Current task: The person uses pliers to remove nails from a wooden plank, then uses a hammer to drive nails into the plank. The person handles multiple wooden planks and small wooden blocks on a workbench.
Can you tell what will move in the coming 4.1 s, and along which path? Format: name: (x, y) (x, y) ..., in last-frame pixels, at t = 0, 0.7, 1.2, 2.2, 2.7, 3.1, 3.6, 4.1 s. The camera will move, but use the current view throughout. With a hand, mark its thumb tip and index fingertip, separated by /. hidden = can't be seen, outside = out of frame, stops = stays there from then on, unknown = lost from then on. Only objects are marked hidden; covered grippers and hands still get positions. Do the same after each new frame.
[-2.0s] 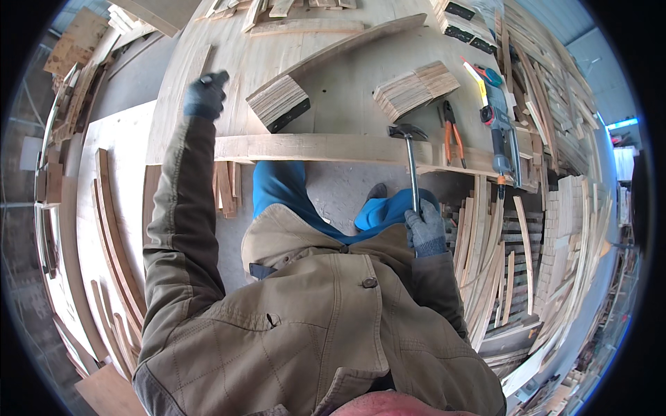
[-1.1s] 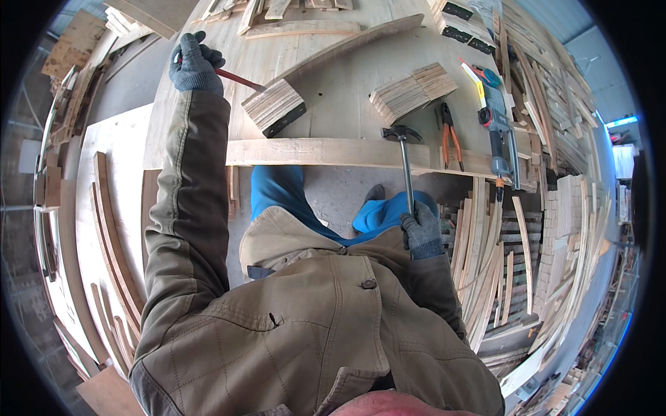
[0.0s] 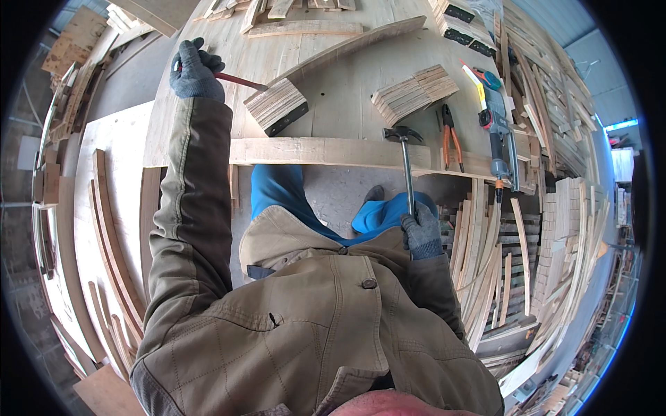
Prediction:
steel claw hammer: (407, 170) (407, 169) (410, 156) (310, 21) outside outside (310, 15) outside
red metal chisel bar: (222, 76) (242, 59) (255, 57) (257, 46) (265, 47) (263, 50) stops
left hand: (185, 45)/(201, 43) (255, 39)/(251, 32) (269, 43)/(269, 44) (271, 36)/(269, 44) (280, 38)/(277, 46) (278, 40)/(276, 44) stops
right hand: (403, 216)/(407, 204) (404, 215)/(408, 204) (411, 212)/(418, 195) (379, 86)/(368, 43) (377, 36)/outside (394, 39)/outside (381, 80)/(362, 37) (374, 36)/outside

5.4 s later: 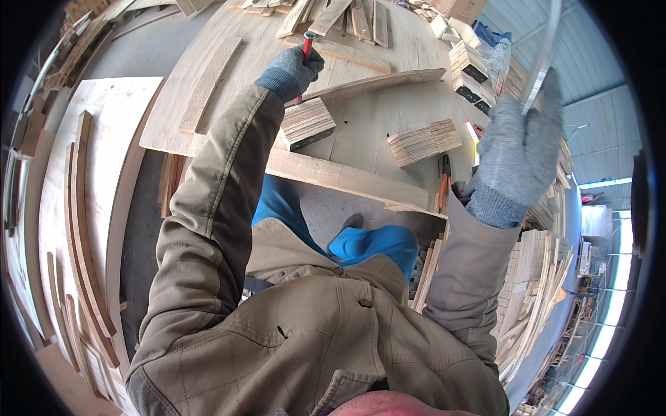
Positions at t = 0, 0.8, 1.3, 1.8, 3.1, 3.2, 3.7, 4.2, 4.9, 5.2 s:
steel claw hammer: (547, 47) (519, 43) (415, 64) (367, 68) (369, 184) (368, 183) (363, 183) (360, 188) stops
red metal chisel bar: (304, 66) (303, 64) (304, 64) (302, 66) (299, 90) (303, 94) (299, 84) (296, 75) (303, 108) (298, 106)
left hand: (320, 65)/(316, 67) (320, 64)/(315, 68) (321, 63)/(316, 68) (320, 62)/(315, 67) (306, 21)/(307, 44) (312, 26)/(313, 49) (352, 57)/(344, 76) (296, 18)/(298, 45) (351, 135)/(332, 136) (341, 132)/(330, 134)
right hand: (499, 103)/(532, 76) (482, 106)/(514, 72) (431, 135)/(439, 101) (401, 139)/(405, 101) (375, 229)/(382, 213) (371, 228)/(378, 212) (366, 227)/(369, 220) (362, 230)/(369, 222) stops

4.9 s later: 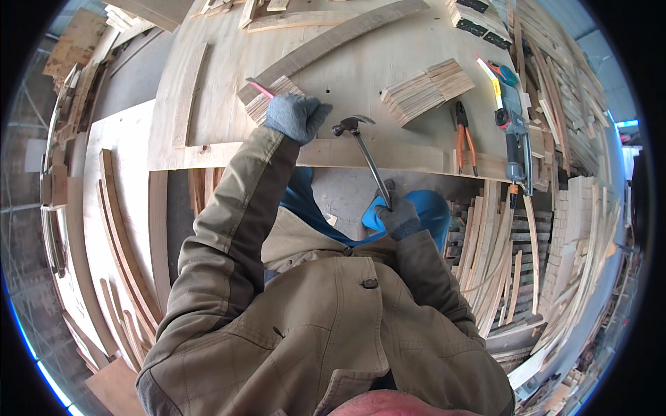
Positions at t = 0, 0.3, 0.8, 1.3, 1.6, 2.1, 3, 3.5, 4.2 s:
steel claw hammer: (368, 159) (369, 160) (370, 162) (373, 164) (374, 166) (374, 166) (379, 168) (474, 166) (494, 133)
red metal chisel bar: (267, 94) (265, 93) (240, 92) (206, 119) (213, 132) (192, 125) (218, 104) (261, 129) (294, 158)
left hand: (328, 106)/(310, 113) (319, 105)/(308, 110) (293, 96)/(284, 104) (178, 134)/(180, 129) (192, 155)/(194, 156) (174, 142)/(178, 145) (188, 137)/(192, 137) (218, 147)/(222, 147) (247, 167)/(248, 168)
right hand: (376, 207)/(384, 196) (376, 209)/(384, 197) (377, 209)/(388, 205) (379, 213)/(388, 200) (379, 213)/(389, 201) (379, 215)/(388, 204) (385, 218)/(391, 207) (441, 208)/(447, 204) (478, 154)/(478, 154)

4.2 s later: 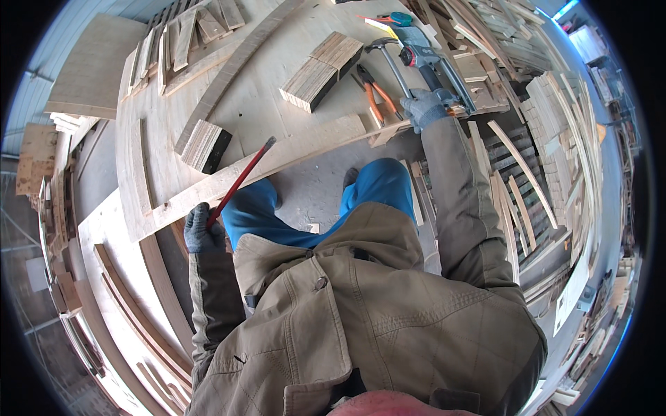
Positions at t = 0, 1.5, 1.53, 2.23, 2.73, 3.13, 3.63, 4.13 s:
red metal chisel bar: (238, 183) (414, 126) (418, 121) (386, 74) stops
orange-handled pliers: (374, 93) (374, 93) (374, 93) (374, 93) (374, 93) (371, 94) (384, 103) (383, 102)
layered wooden block with black end: (206, 147) (206, 147) (206, 147) (206, 147) (206, 147) (206, 148) (214, 143) (222, 150)
left hand: (201, 206)/(202, 206) (291, 196)/(297, 197) (288, 197)/(294, 198) (272, 200)/(275, 199) (262, 197)/(260, 190) (219, 172)/(182, 149) (222, 164)/(195, 136) (228, 173)/(211, 146)
right hand: (401, 102)/(403, 102) (387, 144)/(386, 145) (394, 139)/(395, 142) (401, 89)/(413, 77) (382, 119)/(394, 92) (381, 119)/(388, 97) (392, 126)/(400, 112) (393, 118)/(392, 114)

